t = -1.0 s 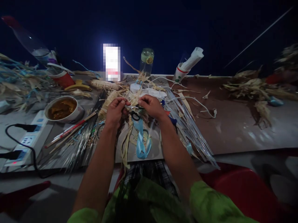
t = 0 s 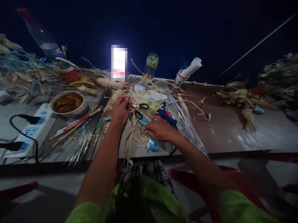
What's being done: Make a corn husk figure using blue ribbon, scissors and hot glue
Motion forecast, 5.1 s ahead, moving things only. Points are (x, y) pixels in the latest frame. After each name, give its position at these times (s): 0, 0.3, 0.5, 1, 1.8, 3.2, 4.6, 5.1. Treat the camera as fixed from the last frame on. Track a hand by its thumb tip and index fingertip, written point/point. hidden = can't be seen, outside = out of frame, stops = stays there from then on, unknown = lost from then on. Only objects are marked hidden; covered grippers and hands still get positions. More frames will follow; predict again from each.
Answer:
light blue ribbon: (152, 142) (143, 143) (146, 140) (144, 132) stops
small corn husk figure piece: (130, 102) (130, 102) (130, 102) (131, 102) (138, 103) (140, 103) (145, 106) (140, 104)
thin corn husk strip: hidden hidden (140, 131) (154, 107) (145, 104) (146, 106) (148, 107) (147, 104)
left hand: (129, 98)/(128, 98) (130, 98)/(129, 98) (130, 98)/(129, 99) (133, 99)/(132, 99) (140, 102)/(139, 102) (141, 102)/(140, 102) (146, 106)/(144, 107) (142, 104)/(140, 105)
right hand: (144, 133)/(145, 134) (138, 134)/(139, 133) (140, 129)/(141, 130) (155, 105)/(155, 101) (147, 102)/(150, 100) (148, 101)/(148, 103) (149, 102)/(149, 103) (152, 99)/(151, 101)

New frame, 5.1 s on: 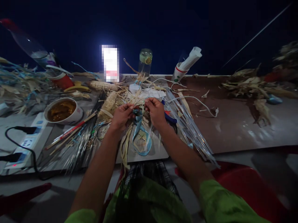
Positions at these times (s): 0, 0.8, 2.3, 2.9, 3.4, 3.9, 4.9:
small corn husk figure piece: (134, 107) (127, 105) (131, 108) (131, 107) (128, 106) (129, 106) (132, 108)
thin corn husk strip: (141, 105) (148, 100) (138, 105) (136, 107) (137, 104) (137, 104) (136, 107)
left hand: (135, 106)/(134, 107) (127, 102)/(123, 102) (133, 106)/(131, 106) (132, 105)/(131, 105) (128, 104)/(127, 103) (129, 104)/(127, 103) (133, 105)/(131, 104)
right hand: (145, 100)/(146, 102) (178, 89)/(171, 94) (145, 103)/(144, 105) (141, 107)/(140, 108) (145, 102)/(144, 107) (145, 105)/(145, 106) (138, 109)/(137, 109)

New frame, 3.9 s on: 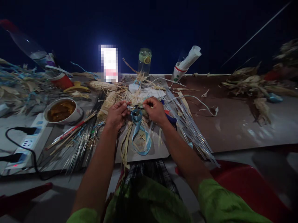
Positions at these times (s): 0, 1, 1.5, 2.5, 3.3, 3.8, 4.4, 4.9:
small corn husk figure piece: (128, 106) (132, 107) (132, 106) (131, 105) (130, 105) (128, 105) (132, 107) (135, 107)
thin corn husk strip: (136, 104) (135, 107) (138, 103) (137, 102) (142, 101) (132, 106) (134, 107) (140, 104)
left hand: (129, 104)/(127, 103) (133, 105)/(131, 104) (132, 105)/(131, 105) (133, 104)/(133, 105) (131, 104)/(130, 104) (128, 103)/(126, 103) (131, 105)/(129, 104) (136, 106)/(135, 107)
right hand: (144, 105)/(144, 105) (137, 108)/(137, 109) (144, 102)/(143, 103) (144, 103)/(143, 102) (154, 95)/(154, 97) (181, 90)/(180, 85) (137, 108)/(136, 108) (144, 100)/(144, 103)

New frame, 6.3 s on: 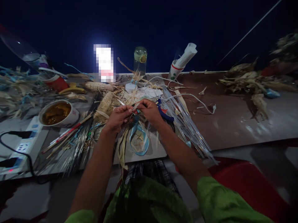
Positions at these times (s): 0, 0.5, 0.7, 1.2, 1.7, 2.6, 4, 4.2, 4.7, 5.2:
small corn husk figure piece: (134, 109) (135, 110) (135, 110) (134, 110) (136, 111) (133, 110) (130, 108) (129, 105) (133, 105) (134, 105)
left hand: (134, 110)/(135, 111) (135, 111)/(136, 113) (135, 111)/(135, 112) (133, 110)/(133, 112) (136, 112)/(135, 114) (133, 112)/(133, 114) (130, 107)/(128, 107) (130, 104)/(127, 105) (135, 106)/(133, 106) (136, 107)/(136, 105)
right hand: (135, 104)/(137, 107) (136, 104)/(138, 110) (139, 99)/(142, 111) (135, 106)/(134, 107) (135, 105)/(138, 110) (138, 103)/(131, 104) (143, 98)/(146, 100) (140, 101)/(141, 102) (135, 104)/(136, 105) (137, 103)/(137, 103)

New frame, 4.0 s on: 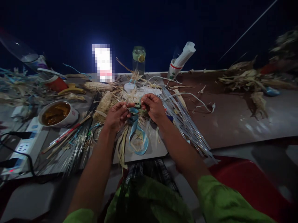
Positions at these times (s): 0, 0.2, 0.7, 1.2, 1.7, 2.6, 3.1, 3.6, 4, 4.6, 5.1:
left hand: (129, 107)/(127, 106) (129, 104)/(126, 104) (133, 106)/(132, 106) (135, 106)/(134, 105) (135, 106)/(133, 106) (124, 104)/(126, 102) (130, 107)/(130, 101) (133, 110)/(133, 105) (133, 112)/(135, 110) (133, 109)/(133, 110) (134, 111)/(136, 108)
right hand: (142, 97)/(144, 99) (139, 100)/(140, 101) (133, 104)/(135, 104) (136, 102)/(136, 102) (138, 100)/(140, 101) (134, 111)/(136, 108) (140, 104)/(138, 105) (140, 105)/(138, 106) (140, 106)/(139, 108) (134, 103)/(133, 101) (137, 103)/(136, 106)

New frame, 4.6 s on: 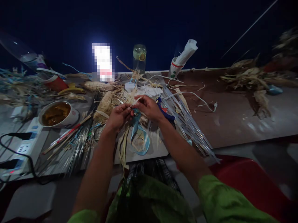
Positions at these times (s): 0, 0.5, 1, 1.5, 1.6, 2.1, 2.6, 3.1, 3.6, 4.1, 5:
blue hot glue gun: (163, 111) (163, 111) (163, 111) (163, 111) (163, 111) (160, 110) (157, 109) (180, 95) (142, 105) stops
small corn husk figure piece: (133, 107) (135, 107) (135, 108) (121, 103) (119, 103) (113, 101) (114, 104) (116, 104) (117, 104) (119, 104) (119, 104)
left hand: (134, 109)/(134, 109) (135, 110)/(137, 108) (137, 110)/(137, 109) (121, 101)/(120, 100) (117, 100)/(117, 99) (112, 99)/(112, 98) (115, 101)/(114, 99) (115, 101)/(114, 99) (116, 101)/(115, 100) (119, 102)/(118, 100) (120, 102)/(118, 101)
right hand: (135, 103)/(134, 100) (138, 103)/(137, 106) (137, 103)/(137, 107) (139, 103)/(136, 101) (138, 105)/(135, 104) (147, 97)/(145, 93) (160, 117)/(161, 109) (175, 102)/(168, 97) (135, 114)/(134, 110) (134, 112)/(133, 111) (134, 112)/(134, 111)

